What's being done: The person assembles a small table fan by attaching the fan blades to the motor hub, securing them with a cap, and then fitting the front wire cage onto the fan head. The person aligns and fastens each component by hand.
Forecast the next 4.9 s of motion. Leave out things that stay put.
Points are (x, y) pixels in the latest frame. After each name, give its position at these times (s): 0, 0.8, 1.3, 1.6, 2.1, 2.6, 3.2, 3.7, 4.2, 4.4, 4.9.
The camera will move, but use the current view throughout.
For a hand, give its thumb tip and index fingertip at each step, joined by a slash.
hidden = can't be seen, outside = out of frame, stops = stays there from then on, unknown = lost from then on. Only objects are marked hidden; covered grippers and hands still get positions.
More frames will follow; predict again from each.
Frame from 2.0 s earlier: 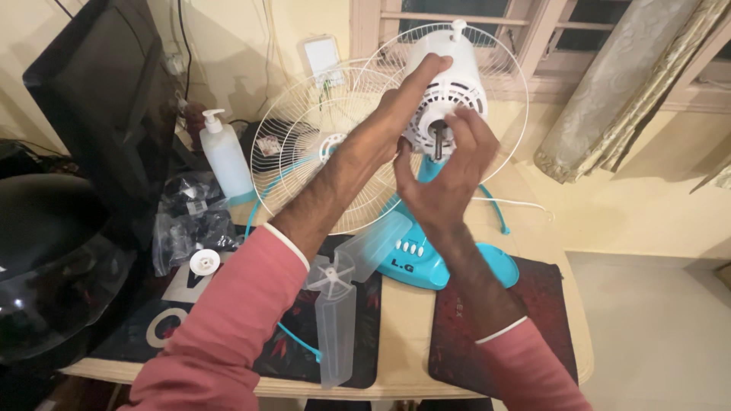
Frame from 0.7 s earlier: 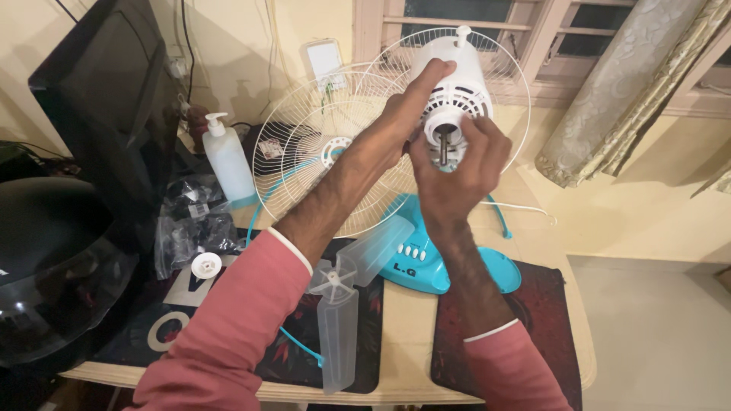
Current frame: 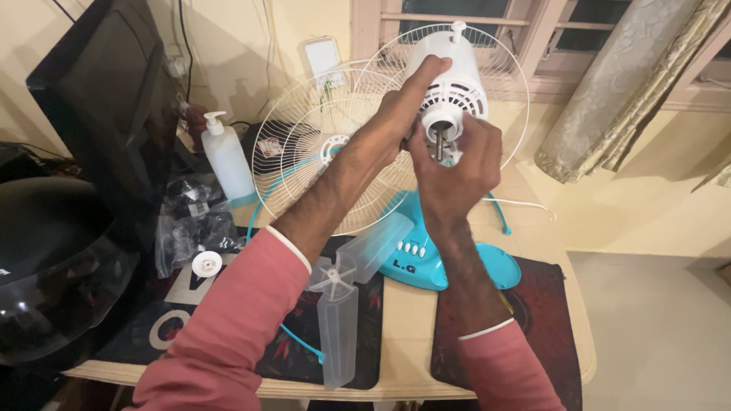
right hand: (419, 125)/(460, 113) (411, 146)/(462, 115) (405, 137)/(406, 135) (417, 139)/(467, 121) (427, 146)/(443, 107) (418, 137)/(469, 105) (423, 135)/(449, 106) (434, 156)/(420, 118) (421, 130)/(460, 115) (428, 138)/(446, 105) (419, 135)/(477, 113)

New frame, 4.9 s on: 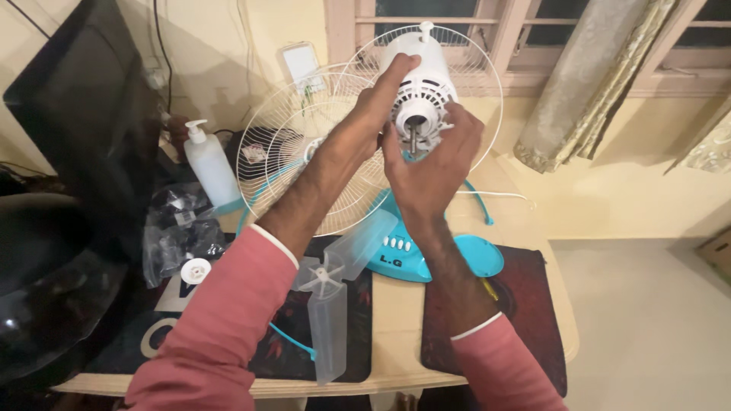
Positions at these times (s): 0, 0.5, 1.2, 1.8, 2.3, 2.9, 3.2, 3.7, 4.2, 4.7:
right hand: (393, 129)/(446, 105) (407, 140)/(400, 105) (401, 127)/(425, 102) (395, 128)/(444, 110) (408, 140)/(418, 100) (388, 133)/(438, 106) (398, 126)/(433, 106) (409, 144)/(421, 107) (403, 133)/(421, 99) (406, 138)/(431, 127)

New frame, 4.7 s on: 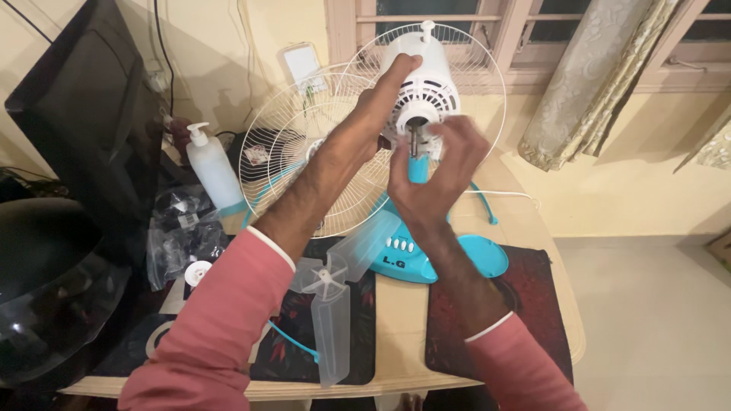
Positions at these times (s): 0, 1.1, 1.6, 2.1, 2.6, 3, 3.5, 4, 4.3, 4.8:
right hand: (406, 139)/(431, 128) (396, 121)/(436, 103) (399, 149)/(430, 115) (406, 142)/(396, 125) (398, 131)/(420, 103) (394, 125)/(436, 103) (396, 140)/(438, 112) (399, 147)/(426, 113) (401, 136)/(411, 106) (395, 126)/(433, 101)

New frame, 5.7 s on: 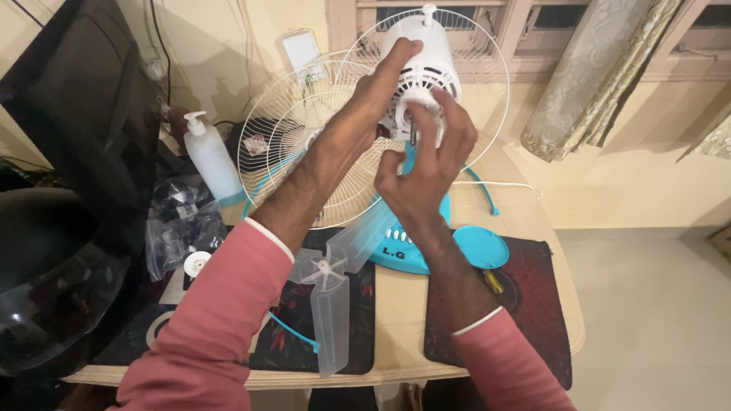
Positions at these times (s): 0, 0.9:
right hand: (399, 145)/(412, 101) (394, 114)/(428, 90)

